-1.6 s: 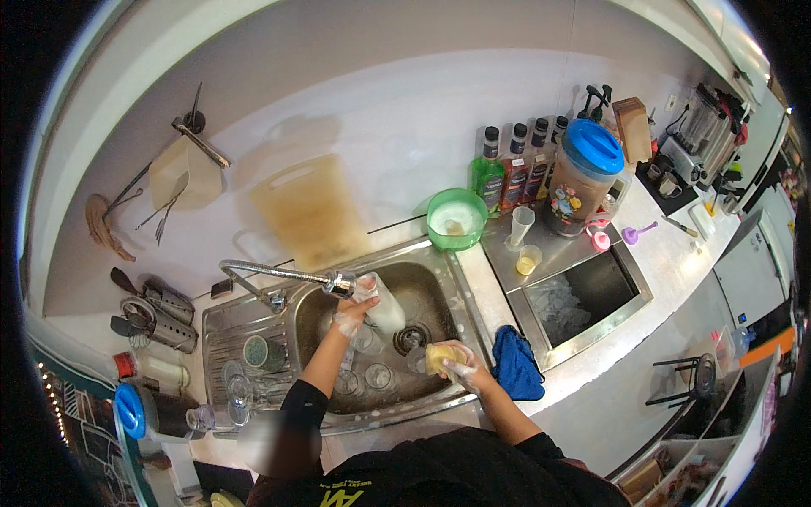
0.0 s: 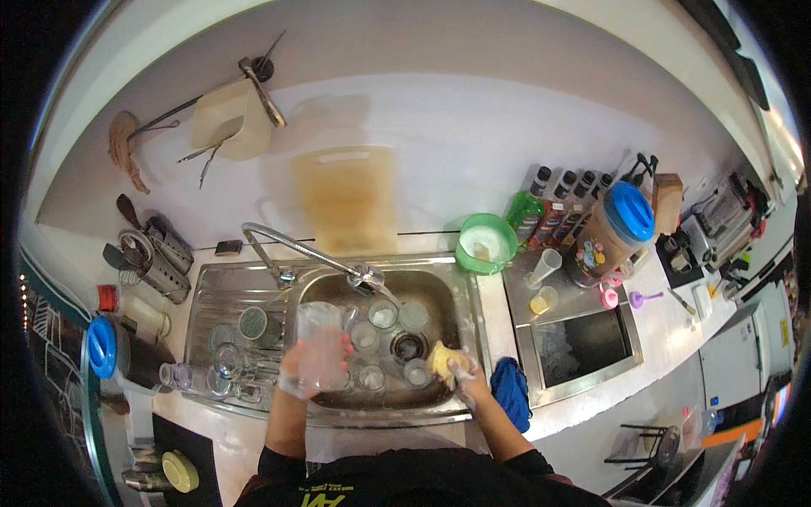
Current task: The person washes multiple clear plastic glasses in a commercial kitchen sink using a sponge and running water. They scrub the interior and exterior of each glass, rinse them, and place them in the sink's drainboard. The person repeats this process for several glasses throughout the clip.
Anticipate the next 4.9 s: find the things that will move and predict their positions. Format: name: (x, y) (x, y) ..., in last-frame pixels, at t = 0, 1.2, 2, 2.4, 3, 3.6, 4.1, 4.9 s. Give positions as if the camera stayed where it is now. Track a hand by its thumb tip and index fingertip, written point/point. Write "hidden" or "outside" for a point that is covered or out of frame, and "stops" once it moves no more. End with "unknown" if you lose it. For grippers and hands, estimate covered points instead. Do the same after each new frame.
tall clear plastic glass: (321, 345) (405, 321) (355, 330) (356, 325) (361, 330) (353, 328) (361, 334) (364, 339)
yellow sponge: (445, 361) (469, 235) (371, 345) (359, 334) (370, 335) (345, 322) (352, 337) (363, 344)
left hand: (301, 343)/(338, 334) (387, 317)/(412, 312) (340, 313)/(329, 306) (341, 304)/(338, 300) (338, 314)/(334, 299) (334, 320)/(347, 297) (341, 305)/(356, 307) (361, 308)/(369, 312)
right hand: (449, 361)/(452, 351) (471, 243)/(472, 233) (382, 367)/(374, 348) (363, 367)/(359, 354) (377, 347)/(374, 334) (362, 360)/(352, 307) (354, 368)/(350, 321) (363, 365)/(362, 329)

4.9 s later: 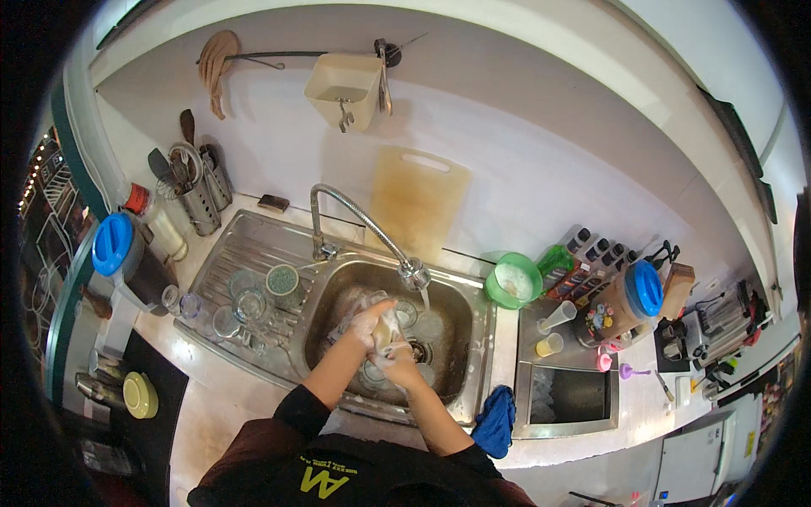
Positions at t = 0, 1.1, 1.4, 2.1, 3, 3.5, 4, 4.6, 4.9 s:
tall clear plastic glass: (384, 330) (393, 327) (382, 318) (408, 367) (404, 351) (408, 363) (412, 347) (380, 340) (375, 339)
yellow sponge: (383, 333) (391, 320) (385, 328) (425, 319) (438, 326) (446, 331) (511, 286) stops
left hand: (392, 300)/(397, 308) (373, 320)/(393, 287) (361, 303)/(377, 275) (405, 336)/(422, 351) (410, 339)/(433, 347) (417, 340)/(434, 353) (406, 333)/(421, 338) (374, 325)/(391, 330) (369, 321)/(384, 327)
right hand: (375, 353)/(386, 320) (411, 355)/(395, 321) (390, 341)/(389, 323) (423, 325)/(427, 316) (445, 317)/(439, 318) (440, 319)/(435, 329) (521, 279)/(519, 276) (439, 280)/(421, 275) (429, 287)/(414, 284)

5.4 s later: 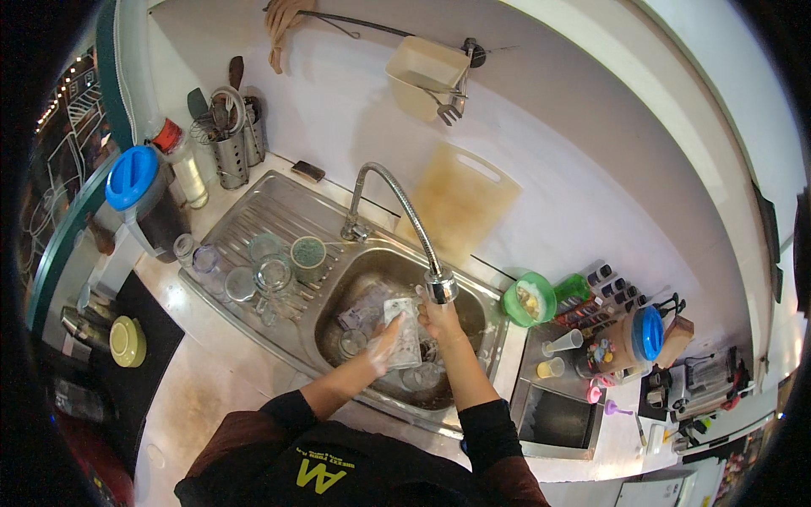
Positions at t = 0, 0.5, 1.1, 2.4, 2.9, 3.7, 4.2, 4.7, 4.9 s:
tall clear plastic glass: (402, 333) (451, 317) (433, 334) (447, 335) (450, 338) (435, 325) (450, 342) (453, 347) (451, 339)
left hand: (403, 314)/(413, 321) (460, 301)/(449, 303) (433, 342)/(423, 322) (430, 302)/(435, 303) (454, 294)/(460, 304) (418, 303)/(416, 301) (449, 343)/(448, 307) (437, 317)/(438, 304) (425, 305)/(435, 309)
right hand: (420, 290)/(424, 290) (461, 320)/(449, 314) (467, 330)/(461, 329) (479, 336)/(470, 331) (471, 351)/(459, 348) (456, 321)/(457, 314) (482, 354)/(442, 350) (469, 351)/(467, 343) (453, 349)/(481, 336)

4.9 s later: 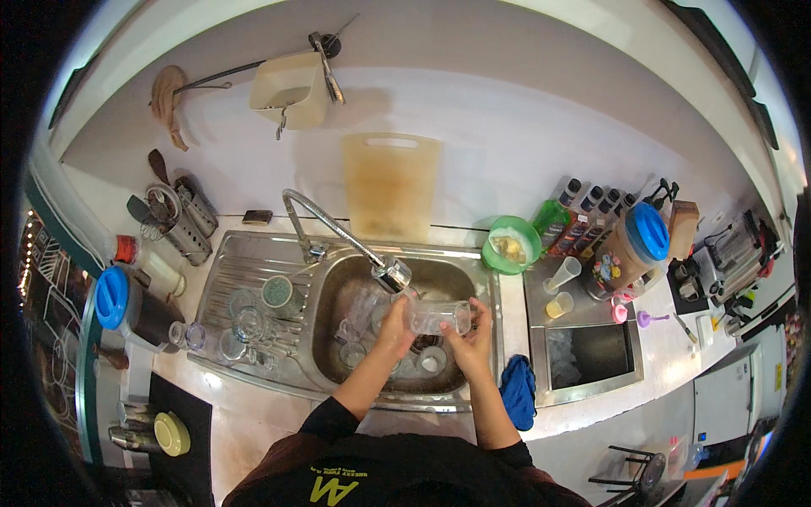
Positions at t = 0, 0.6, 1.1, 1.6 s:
tall clear plastic glass: (440, 317) (424, 322) stops
left hand: (402, 295)/(416, 293) (424, 305)/(415, 285) (411, 297)/(412, 285) (413, 298)/(416, 296)
right hand: (443, 327)/(467, 303) (460, 324)/(435, 329) (438, 339)/(451, 322) (447, 325)/(451, 316)

